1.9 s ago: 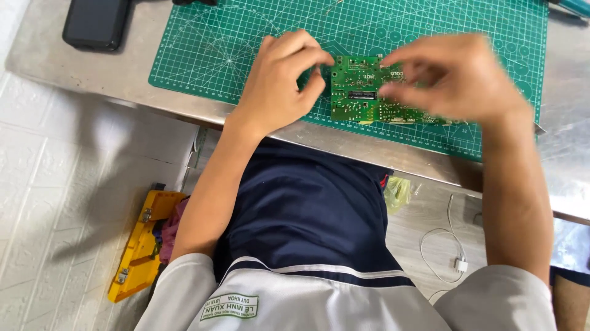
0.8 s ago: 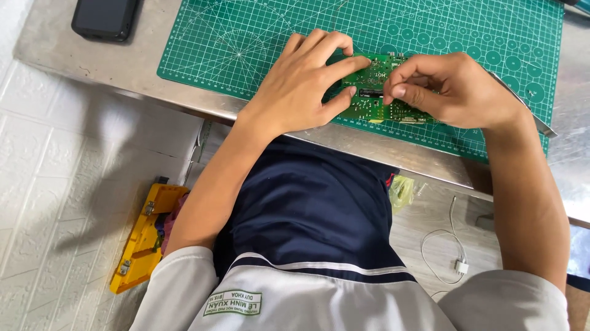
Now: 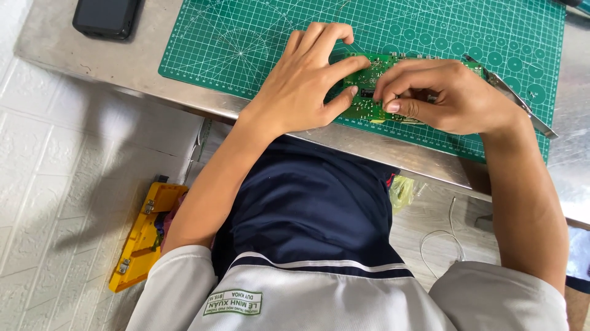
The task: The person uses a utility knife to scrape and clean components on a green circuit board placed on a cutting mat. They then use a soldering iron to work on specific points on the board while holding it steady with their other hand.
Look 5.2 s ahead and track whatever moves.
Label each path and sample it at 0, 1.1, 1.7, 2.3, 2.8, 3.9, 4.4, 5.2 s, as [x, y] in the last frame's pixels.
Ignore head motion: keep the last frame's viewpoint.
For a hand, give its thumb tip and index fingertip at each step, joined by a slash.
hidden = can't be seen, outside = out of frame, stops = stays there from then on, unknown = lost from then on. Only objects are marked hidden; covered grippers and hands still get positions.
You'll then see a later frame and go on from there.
right hand: [393, 106]/[381, 107] [383, 112]/[375, 110] [399, 70]/[398, 72] [386, 74]/[379, 62] [384, 70]/[379, 62] [381, 75]/[375, 68] [385, 71]/[380, 64] [384, 72]/[382, 61]

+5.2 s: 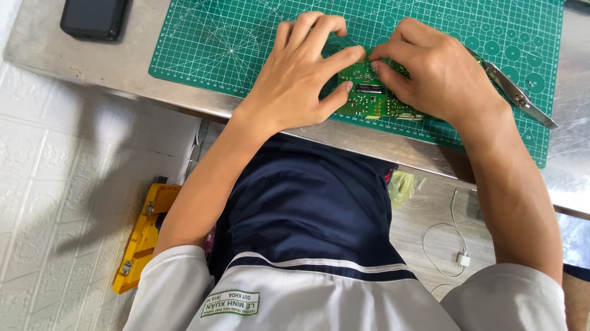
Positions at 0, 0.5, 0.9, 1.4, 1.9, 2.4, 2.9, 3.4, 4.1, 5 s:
metal utility knife: [510, 89] [510, 89] [512, 88] [498, 57] [360, 86] [303, 50] [306, 58] [304, 55] [311, 43] [311, 48]
left hand: [348, 83]/[352, 61] [349, 60]/[351, 46] [306, 52]/[345, 38] [355, 70]/[369, 60] [364, 95]/[378, 63] [329, 44]/[324, 37] [337, 48]/[329, 56] [341, 54]/[336, 55] [337, 41]/[341, 60] [340, 51]/[341, 59]
right hand: [378, 65]/[375, 54] [532, 2]/[537, 14] [496, 79]/[518, 85] [480, 70]/[472, 66] [394, 86]/[380, 79] [393, 59]/[397, 28] [383, 68]/[381, 59] [386, 66]/[383, 62] [387, 63]/[383, 63] [380, 60]/[384, 64]

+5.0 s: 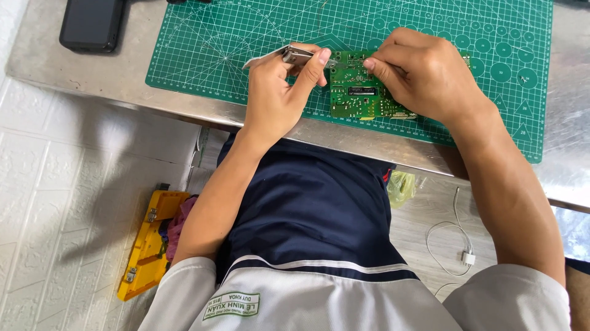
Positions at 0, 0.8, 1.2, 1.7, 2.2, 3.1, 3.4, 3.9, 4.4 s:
right hand: [369, 64]/[374, 68] [371, 58]/[376, 62] [363, 54]/[371, 55] [355, 59]/[364, 57] [373, 57]/[372, 57] [362, 62]/[366, 49] [361, 63]/[369, 42] [361, 61]/[365, 46] [355, 61]/[360, 49]

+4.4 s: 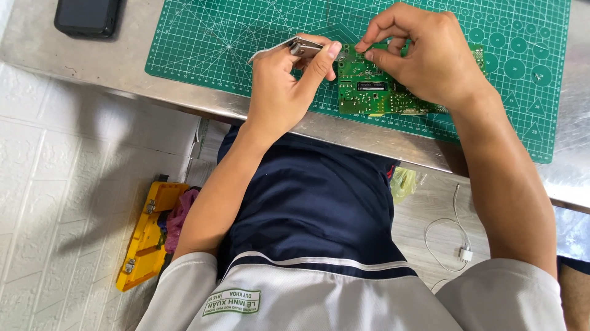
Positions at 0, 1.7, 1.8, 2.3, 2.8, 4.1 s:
metal utility knife: [303, 48] hidden [288, 23] stops
left hand: [333, 51]/[336, 58] [350, 27]/[354, 6] [361, 61]/[375, 34] [360, 53]/[364, 50] [349, 45]/[345, 52] [330, 48]/[334, 61]
right hand: [366, 53]/[372, 40] [378, 80]/[379, 75] [377, 79]/[379, 74] [375, 78]/[371, 65] [377, 77]/[369, 64] [381, 74]/[373, 70]

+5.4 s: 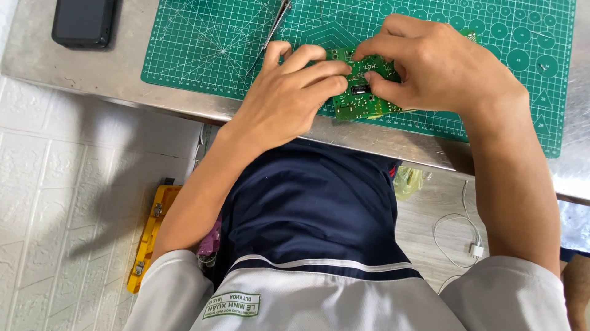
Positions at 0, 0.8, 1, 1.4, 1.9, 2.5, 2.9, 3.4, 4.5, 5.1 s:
green circuit board: [403, 76] [405, 75] [408, 75] [410, 76] [406, 75] [410, 72] [408, 73] [408, 75] [414, 82] [418, 83]
left hand: [325, 79]/[337, 87] [343, 91]/[349, 99] [345, 92]/[350, 101] [352, 96]/[349, 82] [357, 103]/[352, 77] [358, 101]/[347, 80] [355, 98]/[351, 78] [353, 98]/[349, 81] [361, 120]/[359, 84] [364, 134]/[358, 84]
right hand: [373, 74]/[357, 56] [369, 85]/[368, 64] [360, 93]/[355, 72] [358, 91]/[363, 94] [370, 103]/[368, 103] [372, 101]/[367, 99] [381, 97]/[374, 100] [386, 104]/[384, 115] [375, 115]/[377, 122] [385, 117]/[380, 124]

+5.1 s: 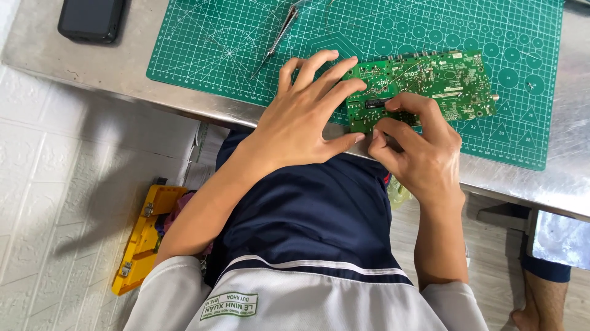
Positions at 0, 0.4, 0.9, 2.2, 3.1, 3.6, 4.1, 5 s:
metal utility knife: [281, 31] [281, 31] [281, 31] [288, 15] [263, 3] [269, 53] [319, 71] [306, 77]
left hand: [365, 137]/[361, 89] [361, 132]/[369, 94] [360, 125]/[371, 103] [306, 23]/outside [275, 13]/outside [266, 84]/[295, 78] [336, 76]/[351, 62] [318, 84]/[364, 75]

